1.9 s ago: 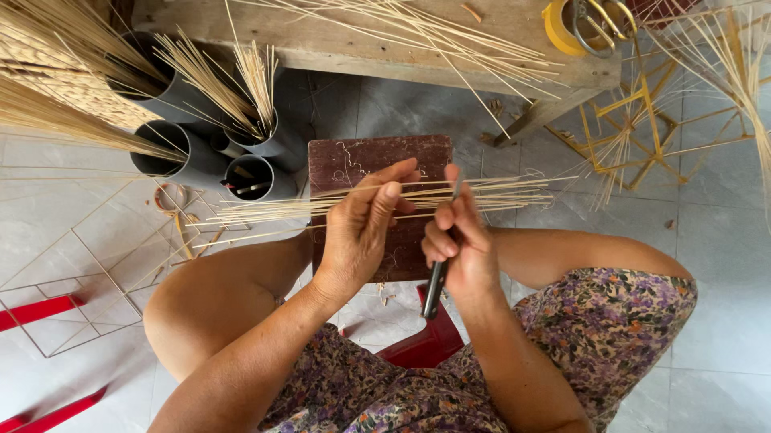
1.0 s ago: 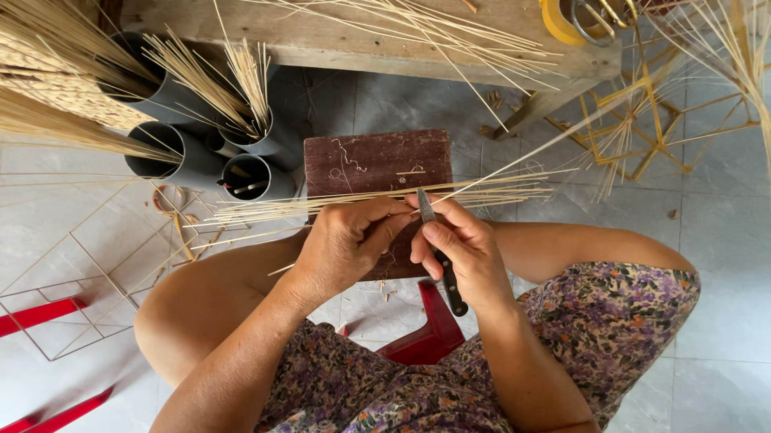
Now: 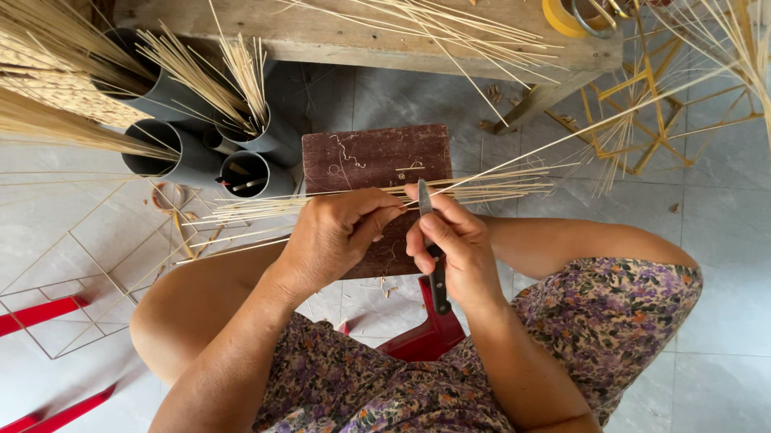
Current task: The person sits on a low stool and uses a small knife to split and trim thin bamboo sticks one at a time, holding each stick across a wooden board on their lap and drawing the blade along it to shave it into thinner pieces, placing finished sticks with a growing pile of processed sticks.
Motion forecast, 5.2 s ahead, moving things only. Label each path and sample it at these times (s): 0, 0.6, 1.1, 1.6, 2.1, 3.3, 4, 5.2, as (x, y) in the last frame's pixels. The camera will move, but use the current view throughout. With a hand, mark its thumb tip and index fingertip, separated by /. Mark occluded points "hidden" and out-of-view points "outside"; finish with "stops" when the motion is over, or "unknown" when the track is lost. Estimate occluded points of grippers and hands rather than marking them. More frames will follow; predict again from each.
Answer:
small black-handled knife: (432, 247) (482, 221) (447, 242) (493, 222) (493, 224) (457, 233) (497, 213) (542, 197)
thin bamboo stick: (459, 184) (393, 198) (379, 214) (347, 215) (350, 202) (354, 217) (364, 209) (328, 204)
left hand: (391, 215)/(395, 204) (342, 210)/(345, 202) (384, 219)/(385, 211) (355, 218)/(358, 209) (360, 202)/(365, 198) (369, 217)/(374, 209) (359, 216)/(361, 210) (339, 207)/(346, 199)
right hand: (430, 219)/(413, 192) (491, 189)/(479, 161) (445, 212)/(427, 183) (502, 191)/(492, 161) (500, 191)/(490, 153) (451, 202)/(437, 173) (508, 183)/(498, 155) (567, 159)/(567, 131)

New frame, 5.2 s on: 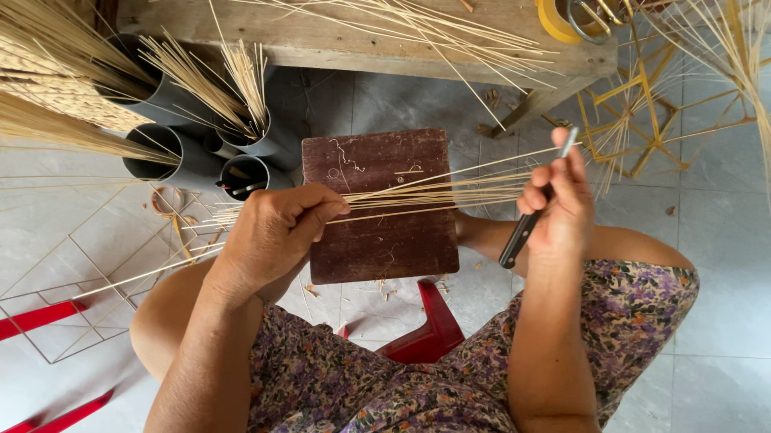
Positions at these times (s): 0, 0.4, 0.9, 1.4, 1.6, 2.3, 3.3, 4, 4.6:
small black-handled knife: (540, 200) (473, 225) (492, 211) (474, 226) (459, 227) (488, 217) (480, 220) (487, 222) (442, 243)
thin bamboo stick: (328, 207) (344, 203) (340, 218) (341, 214) (402, 203) (409, 194) (411, 198) (423, 181) (485, 168)
left hand: (339, 210)/(346, 202) (354, 206)/(356, 200) (356, 220)/(356, 219) (369, 209)/(370, 208) (377, 220)/(381, 215) (359, 216)/(360, 215) (367, 219)/(371, 216) (368, 211)/(368, 208) (387, 219)/(387, 217)
right hand: (564, 162)/(564, 135) (476, 196)/(464, 159) (499, 180)/(493, 152) (472, 198)/(460, 166) (451, 200)/(438, 173) (491, 185)/(482, 158) (483, 187)/(471, 162) (485, 190)/(475, 157) (432, 219)/(421, 187)

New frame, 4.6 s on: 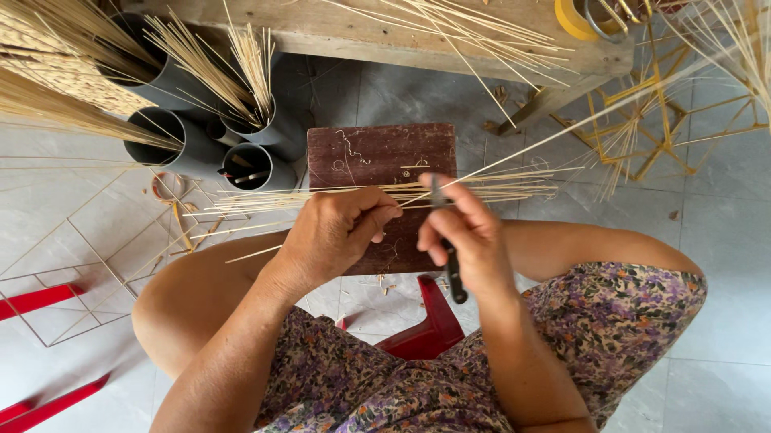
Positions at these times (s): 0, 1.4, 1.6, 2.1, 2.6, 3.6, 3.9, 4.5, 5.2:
small black-handled knife: (447, 239) (485, 217) (528, 203) (458, 231) (494, 212) (498, 206) (433, 235) (450, 225) (460, 206)
thin bamboo stick: (494, 165) (464, 173) (464, 181) (468, 180) (438, 182) (371, 174) (336, 222) (357, 213) (220, 220)
left hand: (392, 213)/(393, 211) (376, 212)/(376, 209) (376, 215)/(379, 212) (375, 216)/(377, 215) (358, 208)/(357, 205) (308, 188)/(314, 185) (383, 198)/(384, 192) (380, 209)/(382, 203) (366, 201)/(365, 207)
right hand: (438, 216)/(428, 182) (491, 185)/(495, 157) (541, 169)/(542, 136) (448, 202)/(437, 173) (500, 181)/(495, 154) (512, 172)/(508, 144) (437, 202)/(427, 174) (453, 197)/(442, 169) (441, 202)/(442, 188)

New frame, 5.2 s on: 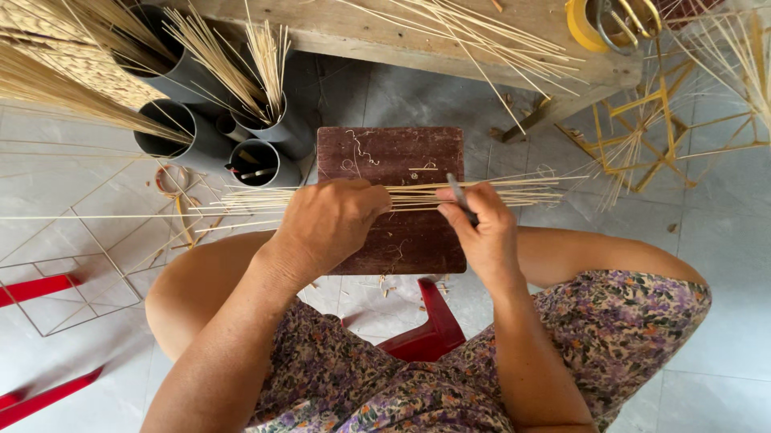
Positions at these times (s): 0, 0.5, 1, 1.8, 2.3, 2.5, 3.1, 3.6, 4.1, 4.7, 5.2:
small black-handled knife: (466, 209) (543, 102) (486, 135) (416, 176) (413, 174) (415, 172) (439, 184) (452, 229) (452, 228) (576, 211) (470, 231)
thin bamboo stick: (229, 214) (486, 35) hidden hidden hidden hidden hidden hidden hidden hidden hidden
thin bamboo stick: hidden hidden hidden (255, 177) (208, 160) (213, 166) (248, 233) (357, 202) (396, 194) (356, 186) (371, 202)
left hand: (375, 201)/(373, 206) (443, 255)/(454, 247) (437, 317)/(437, 305) (433, 291)/(433, 282) (406, 238)/(404, 228) (384, 182)/(383, 179) (380, 181)/(376, 181) (364, 207)/(369, 198) (381, 206)/(384, 197) (351, 192)/(356, 189) (366, 208)/(371, 200)
right hand: (447, 205)/(449, 192) (511, 88)/(514, 85) unknown

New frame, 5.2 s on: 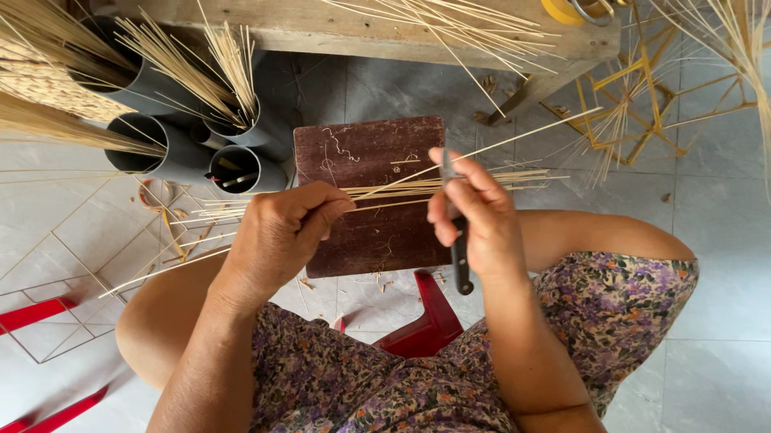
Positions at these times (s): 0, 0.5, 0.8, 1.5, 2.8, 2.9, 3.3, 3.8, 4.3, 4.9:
small black-handled knife: (455, 221) (563, 192) (504, 223) (577, 197) (523, 236) (516, 252) (482, 307) (497, 302) (621, 280) (498, 312)
thin bamboo stick: (352, 201) (333, 199) (332, 198) (337, 193) (473, 192) (462, 206) (529, 241) (451, 267) (420, 275) (461, 283)
left hand: (347, 208)/(351, 199) (330, 202)/(334, 195) (333, 202)/(333, 191) (335, 197)/(337, 191) (399, 221)/(398, 206) (400, 237)/(398, 221) (438, 291)/(441, 275) (414, 292)/(420, 283) (386, 305)/(392, 295) (413, 317)/(415, 305)
right hand: (455, 183)/(439, 154) (595, 146)/(600, 113) (501, 182)/(520, 126) (587, 154)/(619, 112) (533, 201)/(529, 167) (528, 220)/(528, 186) (476, 277)/(463, 237) (494, 269)/(481, 234) (651, 245)/(653, 202) (495, 311)/(525, 254)

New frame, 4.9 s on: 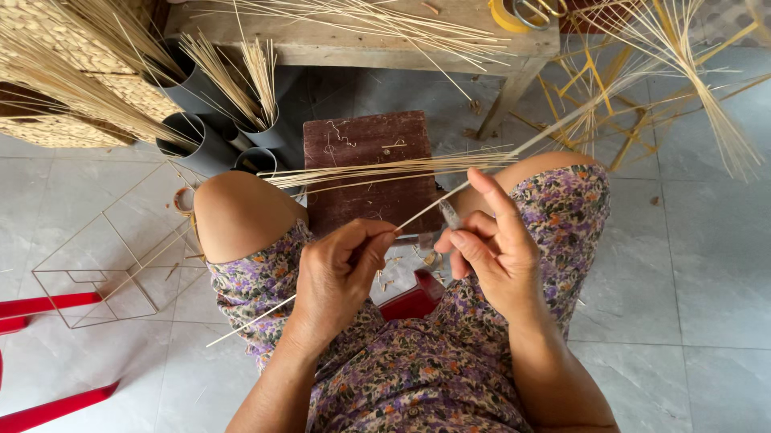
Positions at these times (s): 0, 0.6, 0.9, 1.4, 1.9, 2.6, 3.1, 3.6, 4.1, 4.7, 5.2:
small black-handled knife: (461, 235) (427, 322) (452, 268) (569, 212) (446, 265) (488, 249) (571, 202) (477, 252) (438, 268) (445, 266) (512, 230)
thin bamboo stick: (428, 208) (431, 187) (451, 200) (468, 213) (449, 207) (444, 207) (387, 243) (177, 198) (376, 221) (445, 202) (433, 216)
left hand: (388, 238)/(390, 230) (385, 231)/(387, 222) (395, 242)/(398, 236) (384, 260)/(388, 254) (394, 255)/(404, 254) (401, 245)/(411, 248) (363, 250)/(376, 256) (135, 206)/(145, 189) (366, 230)/(371, 222) (391, 236)/(390, 224) (382, 253)/(383, 246)
right hand: (460, 236)/(478, 179) (408, 312)/(381, 301) (440, 244)/(428, 206) (579, 173)/(575, 147) (431, 245)/(413, 222) (481, 215)/(469, 183) (589, 160)/(585, 139) (478, 227)/(456, 205) (427, 247)/(413, 207) (433, 241)/(419, 212) (517, 197)/(510, 164)

